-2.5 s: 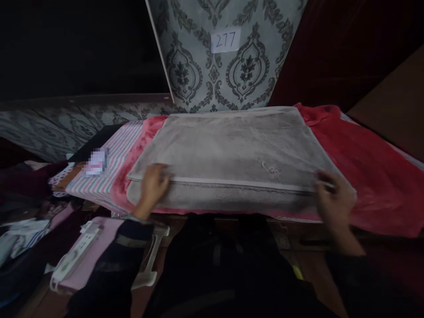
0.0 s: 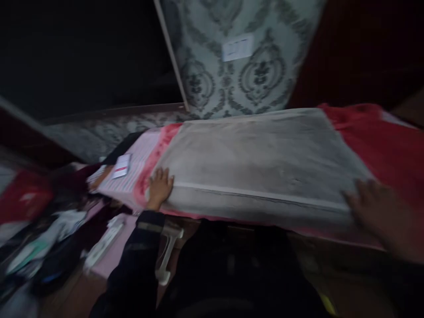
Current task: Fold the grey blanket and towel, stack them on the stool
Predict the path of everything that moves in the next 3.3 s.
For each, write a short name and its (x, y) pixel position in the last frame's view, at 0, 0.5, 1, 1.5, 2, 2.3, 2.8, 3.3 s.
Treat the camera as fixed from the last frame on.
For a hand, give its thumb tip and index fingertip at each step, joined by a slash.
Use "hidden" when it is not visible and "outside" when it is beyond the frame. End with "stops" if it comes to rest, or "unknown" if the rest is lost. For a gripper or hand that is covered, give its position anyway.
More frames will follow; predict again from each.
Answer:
grey towel with embroidered motif: (255, 159) (240, 163) (243, 159) (243, 159) (242, 160) (238, 162) (231, 159) (231, 159)
left hand: (172, 178)/(167, 172) (155, 174)/(157, 167) (172, 185)/(174, 177) (175, 188)/(182, 184) (175, 187)/(179, 187) (173, 186)/(177, 183) (170, 185)/(167, 175) (194, 178)/(193, 167)

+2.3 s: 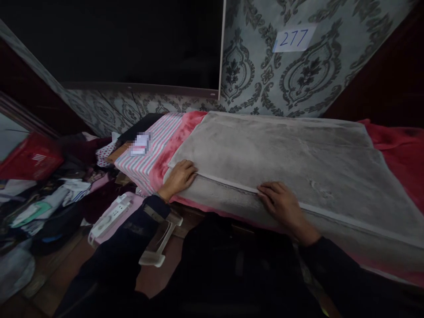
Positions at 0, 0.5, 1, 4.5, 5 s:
left hand: (197, 173)/(199, 171) (191, 172)/(189, 160) (218, 169)/(218, 157) (200, 125)/(199, 125) unknown
right hand: (259, 193)/(254, 185) (251, 193)/(248, 178) (282, 181)/(284, 166) unknown

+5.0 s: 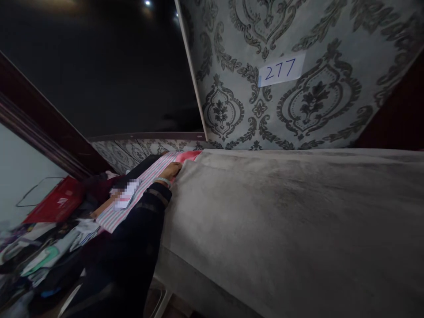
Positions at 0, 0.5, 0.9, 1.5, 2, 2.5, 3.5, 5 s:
grey towel with embroidered motif: (287, 230) (286, 240) (281, 232) (288, 248) stops

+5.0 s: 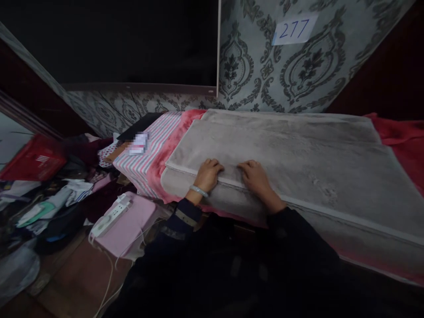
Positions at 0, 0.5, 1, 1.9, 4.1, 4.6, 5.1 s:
left hand: (215, 173)/(225, 171) (215, 177)/(228, 172) (237, 180)/(249, 181) (273, 187)/(279, 188) (187, 172)/(179, 162) (199, 167)/(192, 156) (228, 150)/(225, 138)
right hand: (245, 170)/(235, 167) (269, 177)/(258, 171) (301, 198)/(289, 193) (356, 206)/(339, 196) unknown

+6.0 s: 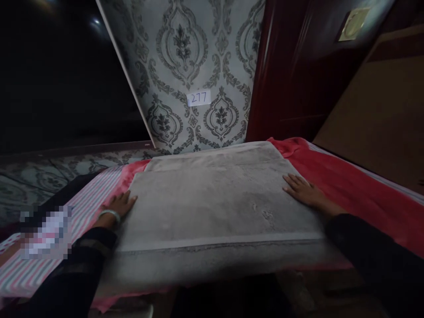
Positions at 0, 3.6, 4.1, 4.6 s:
grey towel with embroidered motif: (215, 201) hidden (240, 224) (241, 209)

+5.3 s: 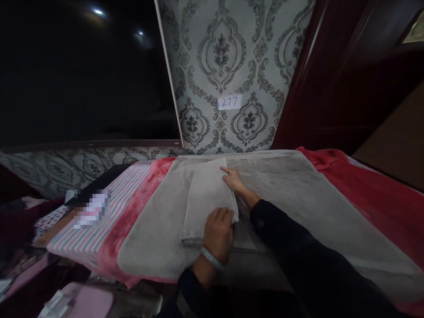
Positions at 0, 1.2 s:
left hand: (226, 225)/(238, 214) (270, 235)/(268, 227)
right hand: (223, 179)/(219, 167) (251, 183)/(247, 176)

